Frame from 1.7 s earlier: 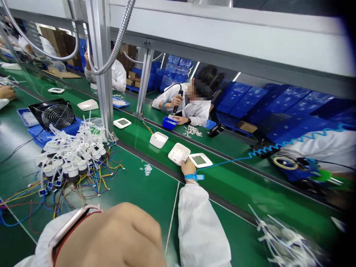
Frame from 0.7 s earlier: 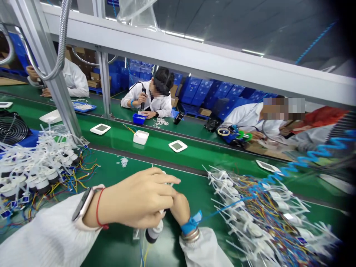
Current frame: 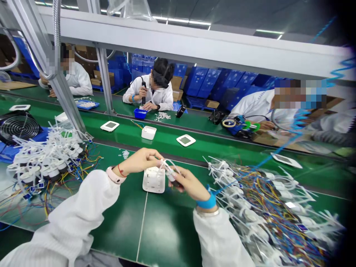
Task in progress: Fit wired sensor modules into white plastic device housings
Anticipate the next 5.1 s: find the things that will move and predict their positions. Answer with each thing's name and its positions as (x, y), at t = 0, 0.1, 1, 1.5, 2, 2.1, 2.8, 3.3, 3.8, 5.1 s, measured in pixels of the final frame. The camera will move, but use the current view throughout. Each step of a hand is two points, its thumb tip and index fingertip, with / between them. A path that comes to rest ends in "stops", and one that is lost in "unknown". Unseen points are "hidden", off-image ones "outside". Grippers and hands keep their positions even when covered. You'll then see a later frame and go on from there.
white plastic housing: (154, 180) (154, 180) (153, 178) (152, 177) (151, 176) (151, 175) (150, 175) (148, 175) (148, 173) (145, 171)
wired sensor module with tubes: (171, 174) (170, 171) (152, 165) (148, 166) (150, 164) (150, 164) (151, 165) stops
left hand: (163, 163)/(163, 163) (160, 163)/(159, 163) (147, 167)/(149, 166) (148, 175)/(149, 166) stops
right hand: (169, 172)/(163, 172) (172, 170)/(168, 169) (154, 167)/(155, 165) (149, 171)/(147, 172) (152, 170)/(151, 169) (159, 167)/(158, 167) (161, 172)/(160, 170) (160, 173)/(158, 171) (162, 172)/(159, 171) (162, 175)/(161, 174)

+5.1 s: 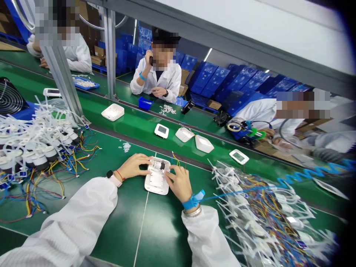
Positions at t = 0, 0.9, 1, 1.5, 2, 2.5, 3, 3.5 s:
white plastic housing: (157, 177) (163, 187) (163, 186) (136, 106) (124, 97) (127, 89) stops
wired sensor module with tubes: (160, 165) (155, 170) (154, 169) (124, 115) (114, 103) (117, 106) hidden hidden
white plastic housing: (113, 112) (113, 112) (113, 112) (113, 112) (113, 112) (159, 106) (149, 180) (143, 193)
left hand: (150, 173)/(153, 166) (151, 162)/(152, 154) (153, 165)/(154, 158) (121, 115)/(121, 116) (126, 111)/(123, 111) (139, 121)/(136, 121) (141, 163)/(134, 168) outside
right hand: (166, 175)/(165, 174) (167, 175)/(163, 174) (167, 176)/(160, 173) (165, 162)/(161, 161) (164, 163)/(160, 163) (166, 161)/(163, 160) (165, 164)/(166, 159) (160, 168)/(160, 161)

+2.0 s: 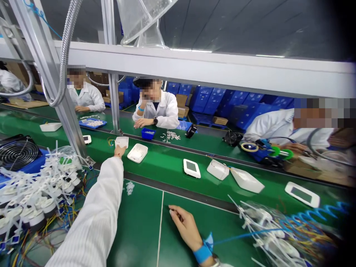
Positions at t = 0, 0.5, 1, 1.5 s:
white plastic housing: (137, 153) (146, 156) (161, 221) (158, 226)
left hand: (128, 146)/(126, 146) (141, 156)/(138, 155) (143, 214)/(136, 220) outside
right hand: (171, 211)/(167, 208) (173, 207)/(170, 204) (172, 210)/(174, 200) (167, 218)/(167, 205)

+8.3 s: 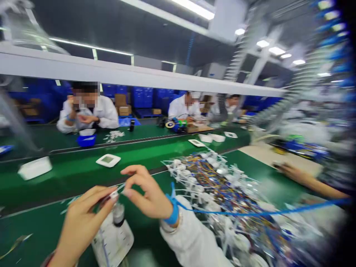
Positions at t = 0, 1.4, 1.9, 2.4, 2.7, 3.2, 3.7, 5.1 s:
white plastic housing: (113, 242) (113, 242) (113, 242) (119, 228) (120, 224) (107, 233) (107, 233) (111, 226)
wired sensor module with tubes: (118, 214) (119, 223) (111, 231) (102, 241) (81, 247) (96, 251) (123, 200) (115, 209)
right hand: (125, 193)/(126, 195) (118, 211)/(123, 194) (117, 182)/(115, 184) unknown

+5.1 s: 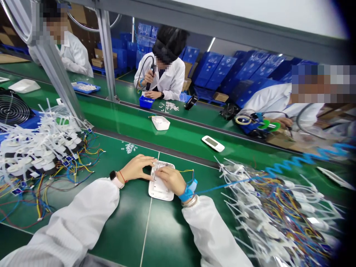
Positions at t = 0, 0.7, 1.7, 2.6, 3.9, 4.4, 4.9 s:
white plastic housing: (161, 182) (164, 184) (162, 182) (164, 182) (163, 190) (129, 112) (139, 114)
wired sensor module with tubes: (160, 169) (163, 169) (163, 169) (162, 169) (158, 172) (121, 111) (133, 112)
left hand: (153, 182)/(155, 168) (154, 180)/(157, 169) (154, 181)/(157, 169) (154, 179)/(157, 168) (158, 176)/(163, 166) (122, 113)/(119, 112) (139, 109)/(139, 110)
right hand: (157, 174)/(154, 174) (167, 172)/(165, 171) (170, 181)/(167, 175) (168, 178)/(168, 178) (175, 184)/(169, 174) (175, 183)/(175, 173) (172, 183)/(171, 175)

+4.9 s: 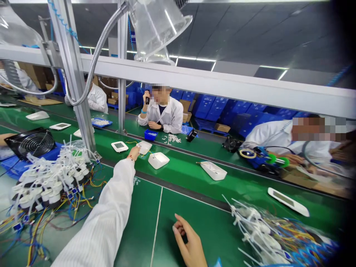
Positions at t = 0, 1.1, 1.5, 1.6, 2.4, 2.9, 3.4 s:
white plastic housing: (144, 148) (151, 124) hidden hidden hidden hidden hidden
wired sensor module with tubes: hidden (42, 190) (29, 199) (9, 211) (161, 238) (164, 242) (164, 241)
left hand: (143, 143)/(143, 143) (46, 184)/(45, 182) (23, 196)/(21, 191) outside (166, 221)/(168, 217) (164, 218)/(166, 220) (166, 218)/(168, 218)
right hand: (175, 229)/(174, 217) (141, 181)/(141, 183) (141, 181)/(141, 183) (141, 181)/(141, 183) (180, 209)/(178, 210) (167, 215)/(166, 217) (165, 214)/(166, 215)

